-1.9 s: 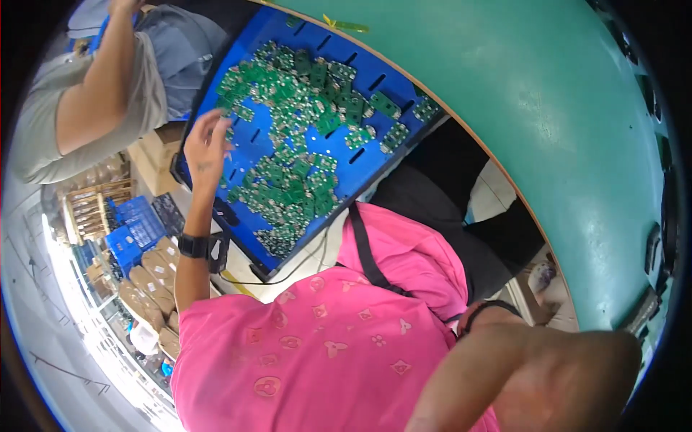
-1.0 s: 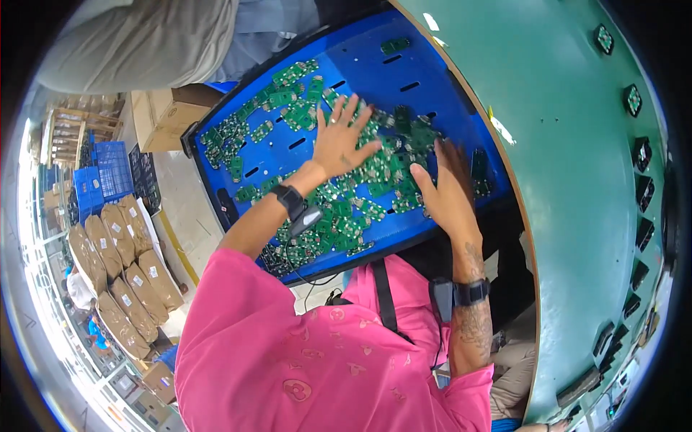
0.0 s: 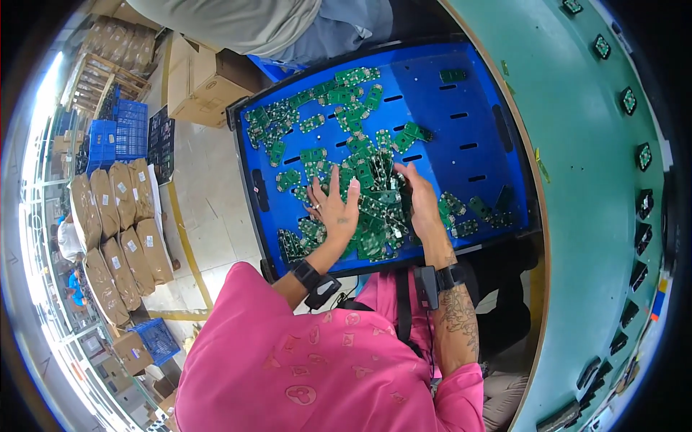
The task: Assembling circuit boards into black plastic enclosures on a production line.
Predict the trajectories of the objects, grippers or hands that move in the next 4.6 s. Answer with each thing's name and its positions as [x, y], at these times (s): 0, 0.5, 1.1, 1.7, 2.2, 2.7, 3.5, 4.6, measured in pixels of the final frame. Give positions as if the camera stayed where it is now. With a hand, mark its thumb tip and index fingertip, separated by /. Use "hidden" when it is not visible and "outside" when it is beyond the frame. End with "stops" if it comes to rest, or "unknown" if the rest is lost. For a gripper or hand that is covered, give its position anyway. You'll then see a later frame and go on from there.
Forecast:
bunch of green circuit boards: [378, 203] [370, 203] [358, 180] [550, 207] [581, 346] [582, 365] stops
black plastic enclosure: [644, 204] [644, 204] [644, 204] [644, 204] [644, 204] [644, 204] [639, 178] [574, 327]
single green circuit board: hidden hidden hidden hidden hidden hidden [571, 389] [547, 369]
left hand: [356, 185]/[334, 168] [364, 185]/[339, 167] [365, 184]/[356, 161] [562, 261]/[600, 222] [566, 386]/[584, 378] [608, 239]/[619, 218] [627, 171]/[643, 162] [533, 410]/[545, 392]
right hand: [405, 167]/[393, 165] [376, 185]/[372, 193] [375, 178]/[361, 171] [559, 241]/[551, 200] [566, 390]/[578, 368] [559, 395]/[562, 398] [570, 395]/[569, 385] [541, 377]/[539, 380]

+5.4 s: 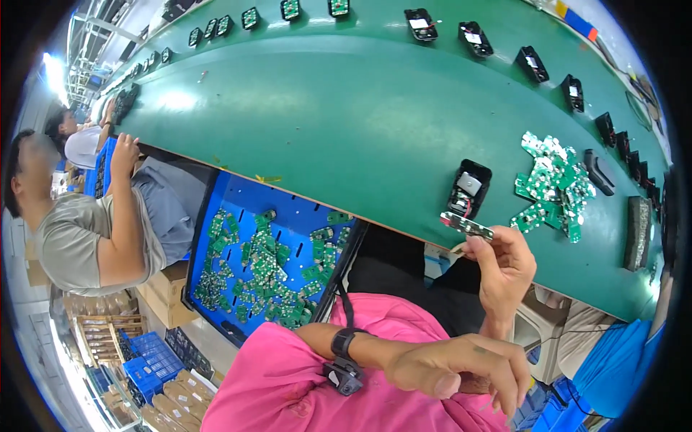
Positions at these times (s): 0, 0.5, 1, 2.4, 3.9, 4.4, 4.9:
black plastic enclosure: [468, 189] [468, 189] [478, 193] [518, 195] [510, 205] [489, 225] [490, 221]
single green circuit board: [466, 226] [468, 204] [470, 202] [512, 223] hidden [487, 245] [502, 248]
left hand: [448, 390]/[501, 411] [434, 195]/[438, 136] [456, 208]/[477, 168] [491, 234]/[518, 190] [481, 234]/[527, 207] [478, 204]/[498, 193] [483, 216]/[490, 191]
right hand: [475, 241]/[483, 233] [474, 217]/[489, 189] [474, 214]/[484, 184] [515, 242]/[518, 242] [503, 236]/[506, 237] [506, 252]/[504, 260] [508, 258]/[504, 261]

